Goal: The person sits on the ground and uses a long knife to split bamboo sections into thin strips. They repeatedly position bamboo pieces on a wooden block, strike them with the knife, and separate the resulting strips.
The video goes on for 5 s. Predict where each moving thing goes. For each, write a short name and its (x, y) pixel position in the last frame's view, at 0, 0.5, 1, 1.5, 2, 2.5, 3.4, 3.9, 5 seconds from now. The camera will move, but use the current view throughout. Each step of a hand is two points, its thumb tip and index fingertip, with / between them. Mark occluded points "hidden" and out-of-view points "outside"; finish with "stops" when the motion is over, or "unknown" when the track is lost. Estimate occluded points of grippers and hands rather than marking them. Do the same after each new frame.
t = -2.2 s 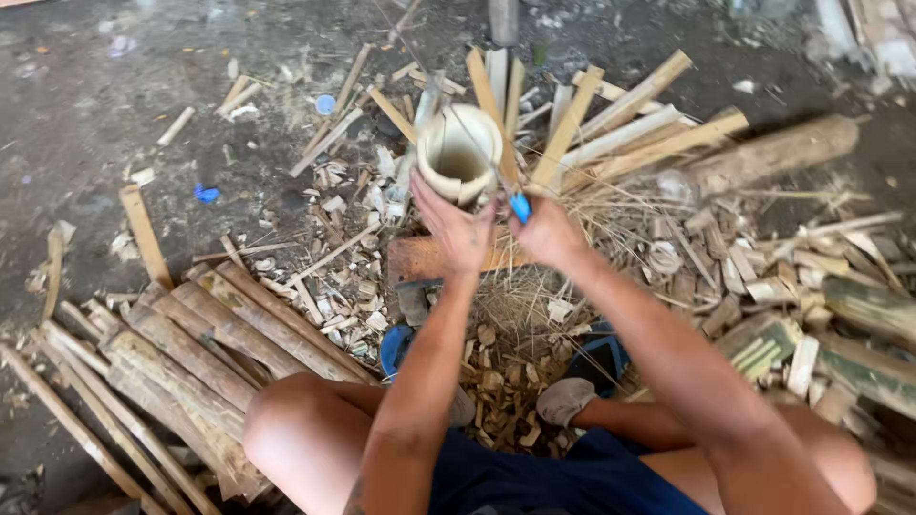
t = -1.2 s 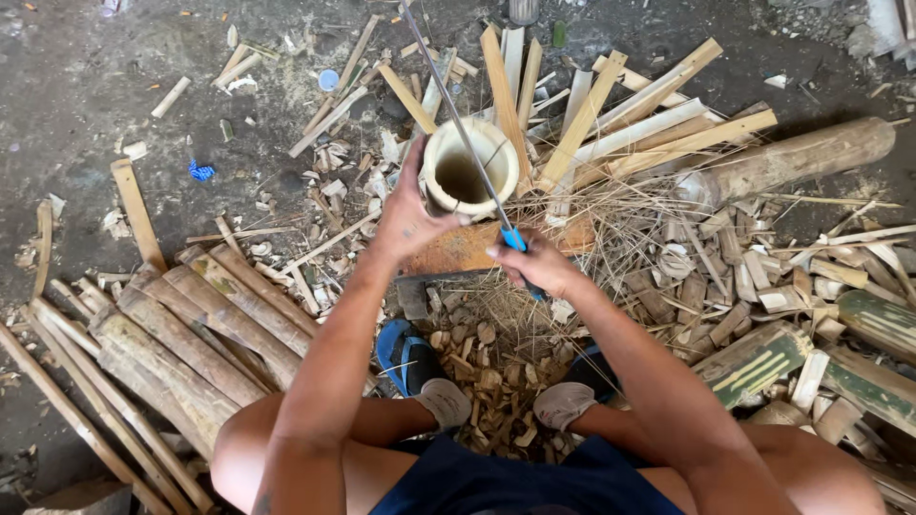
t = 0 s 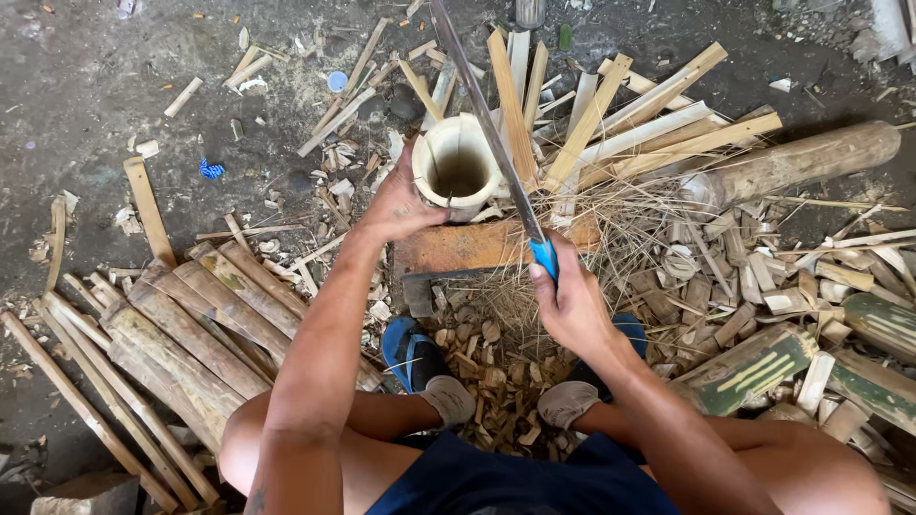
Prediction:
long knife with blue handle: (494, 143) (450, 145) (499, 125) (480, 130) (615, 111) (622, 132) (557, 291) stops
bamboo section: (458, 167) (462, 168) (514, 139) (482, 138) (559, 138) (502, 122) (473, 158) (484, 166) (508, 132)
left hand: (450, 223)/(421, 129) (459, 224)/(423, 134) (528, 194)/(466, 124) (492, 199)/(436, 114) (583, 177)/(549, 96) (515, 176)/(455, 108) (489, 109)/(491, 51) (568, 86)/(560, 83) (618, 136)/(628, 85)
right hand: (539, 265)/(548, 236) (496, 243)/(507, 243) (562, 205)/(567, 212) (492, 219)/(499, 221) (605, 191)/(603, 202) (564, 245)/(568, 246) (479, 182)/(504, 107) (505, 146)/(544, 114) (550, 207)/(578, 185)

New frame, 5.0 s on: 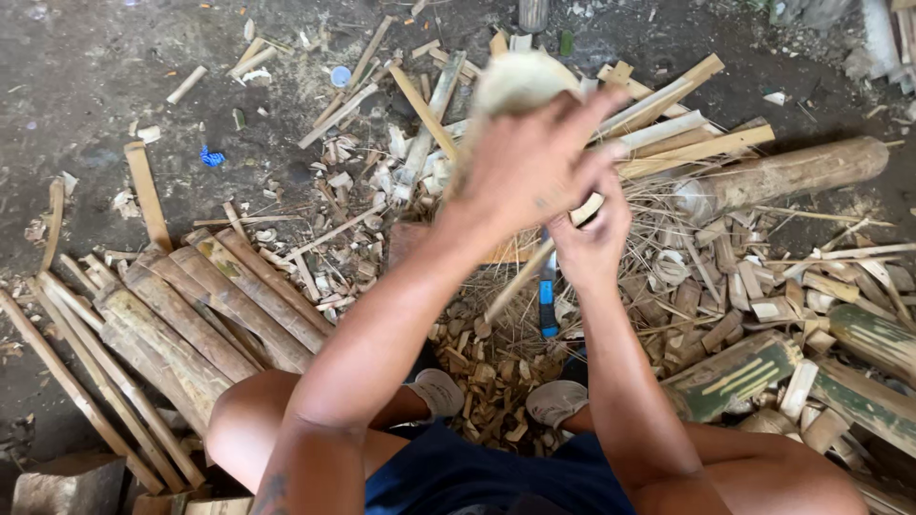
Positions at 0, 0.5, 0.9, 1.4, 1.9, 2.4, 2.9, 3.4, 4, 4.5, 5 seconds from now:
bamboo section: (504, 122) (494, 151) (483, 121) (524, 179) (497, 158) (282, 168) (39, 195) (388, 122) (506, 180) (455, 167) (505, 144)
bunch of brown bamboo strips: (541, 257) (533, 201) (626, 269) (546, 240) (542, 204) (564, 251) (362, 226) stops
bunch of pale bamboo strips: hidden hidden hidden hidden hidden hidden hidden hidden (545, 217) (610, 258) (569, 259)
left hand: (614, 128)/(626, 76) (547, 68)/(539, 72) (553, 72)/(536, 58) (596, 150)/(584, 141) (540, 81)/(530, 79) (185, 113)/(203, 151) (23, 247)/(78, 246) (451, 129)/(406, 134) (573, 98)/(563, 98) (455, 31)/(445, 49) (586, 150)/(561, 145)
right hand: (545, 200)/(574, 178) (515, 175)/(551, 167) (728, 226)/(739, 240) (563, 181)/(585, 173) (520, 187)/(565, 169) (660, 208)/(690, 196) (364, 151)/(398, 126) (433, 207)/(437, 181) (584, 157)/(586, 184) (690, 251)/(715, 247) (549, 253)/(572, 223)

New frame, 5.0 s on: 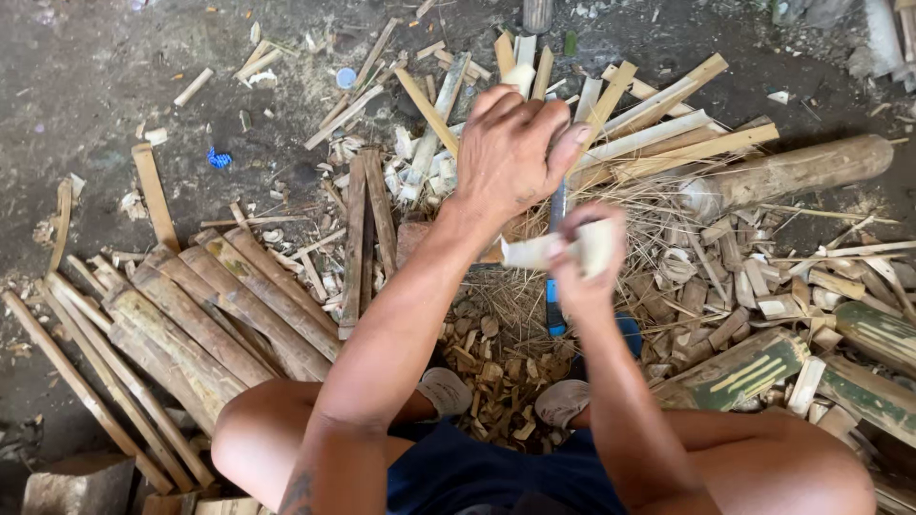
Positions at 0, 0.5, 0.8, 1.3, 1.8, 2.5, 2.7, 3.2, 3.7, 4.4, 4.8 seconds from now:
long knife with blue handle: (555, 226) (555, 226) (555, 226) (555, 226) (555, 226) (555, 226) (555, 226) (555, 226) (547, 226) (593, 166) (539, 140)
bamboo section: (504, 136) (503, 143) (494, 184) (498, 167) (596, 165) (412, 176) (457, 212) (268, 192) (343, 169) (500, 162) (509, 194)
bunch of pale bamboo strips: (565, 250) (559, 236) (511, 219) (509, 164) (605, 187) (645, 219) (524, 271) (355, 209) (401, 168) stops
left hand: (586, 140)/(561, 135) (574, 127)/(576, 95) (564, 112)/(557, 115) (556, 30)/(545, 69) (686, 68)/(663, 94) (335, 94)/(351, 107) (504, 168)/(488, 177) (244, 186)/(268, 192) (325, 189)/(344, 192) (519, 183)/(461, 108) (527, 209)/(502, 175)
right hand: (551, 246)/(574, 215) (572, 185)/(602, 174) (561, 159)/(567, 142) (523, 133)/(572, 122) (602, 166)/(651, 160) (719, 191)/(748, 173) (555, 264)/(558, 239) (410, 122)/(417, 118) (527, 248)/(546, 250) (589, 251)/(592, 231) (552, 253)/(560, 187)

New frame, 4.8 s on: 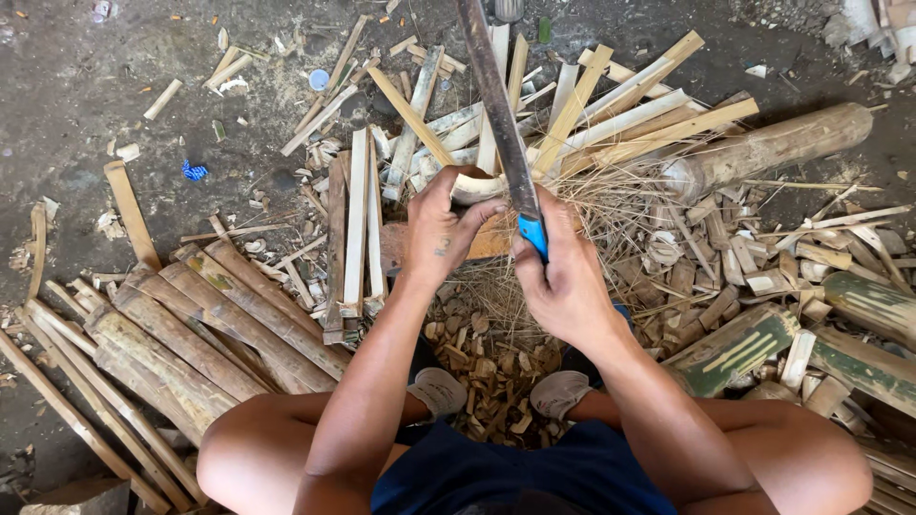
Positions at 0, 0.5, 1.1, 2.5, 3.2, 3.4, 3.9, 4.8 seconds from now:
long knife with blue handle: (504, 136) (515, 114) (517, 174) (480, 253) (481, 235) (484, 220) (461, 242) (458, 258)
bamboo section: (484, 190) (488, 179) (532, 104) (479, 152) (498, 118) (490, 116) (410, 135) (308, 192)
left hand: (502, 204)/(475, 171) (487, 196)/(478, 168) (553, 86)/(548, 58) (496, 125)/(490, 113) (536, 78)/(516, 79) (519, 77)/(497, 77) (377, 80)/(359, 93) (331, 113)/(317, 114)
right hand: (526, 247)/(531, 181) (544, 222)/(550, 195) (508, 215)/(504, 207) (485, 281)/(495, 269) (483, 246)/(490, 224) (487, 239)/(495, 231) (476, 282)/(489, 266) (500, 319)/(507, 327)

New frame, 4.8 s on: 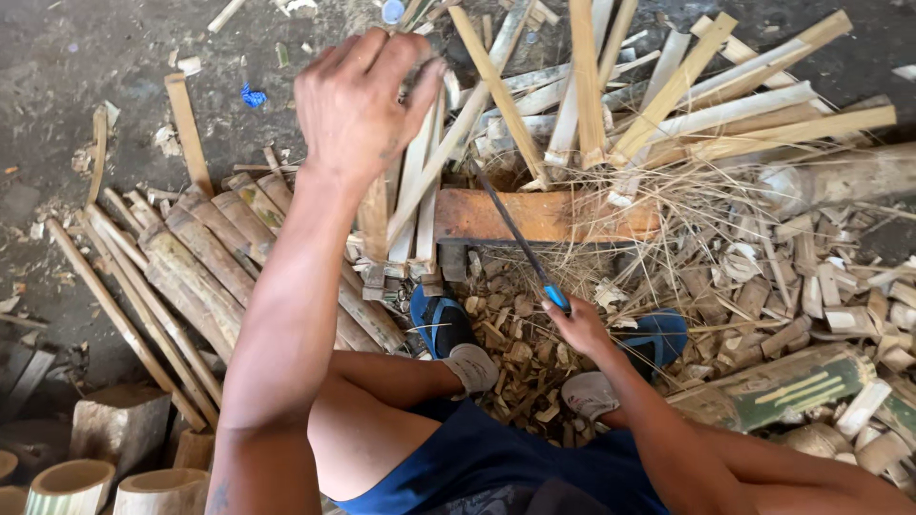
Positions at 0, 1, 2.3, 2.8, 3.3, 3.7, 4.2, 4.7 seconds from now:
long knife with blue handle: (518, 236) (461, 262) (662, 154) (611, 138) (617, 129) (588, 99) (574, 84) (613, 92)
bamboo section: (389, 150) (427, 212) (578, 173) (591, 199) (599, 200) (602, 183) (586, 178) (589, 197)
left hand: (429, 63)/(414, 62) (519, 149)/(498, 125) (593, 213)/(582, 138) (600, 234)/(602, 166) (606, 233)/(608, 166) (606, 212)/(590, 145) (590, 220)/(559, 164) (562, 218)/(534, 142)
right hand: (548, 305)/(553, 313) (479, 300)/(480, 295) (657, 271)/(663, 225) (634, 278)/(635, 240) (637, 283)/(656, 242) (658, 261)/(674, 244) (660, 249)/(666, 229) (677, 230)/(695, 208)

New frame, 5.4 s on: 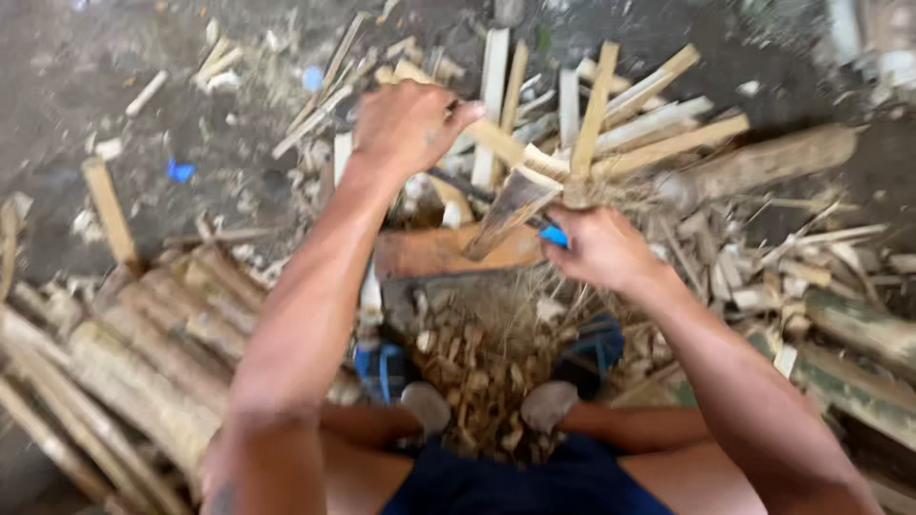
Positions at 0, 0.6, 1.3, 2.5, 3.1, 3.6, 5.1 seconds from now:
long knife with blue handle: (479, 197) (469, 217) (475, 256) (479, 239) (501, 271) (475, 186) (581, 220)
bamboo section: (515, 203) (549, 163) (464, 149) (475, 146) (398, 166) (462, 195) (428, 189)
left hand: (495, 114)/(448, 123) (436, 153)/(416, 172) (442, 90)/(455, 76) (470, 109)/(489, 107) (359, 93)/(325, 78) (477, 169)/(454, 158) (371, 157)/(372, 121)
right hand: (556, 250)/(557, 234) (535, 262)/(532, 260) (465, 289)/(472, 292) (489, 269)/(497, 245) (510, 312)/(524, 292) (522, 296)/(504, 307) (580, 271)/(569, 294)

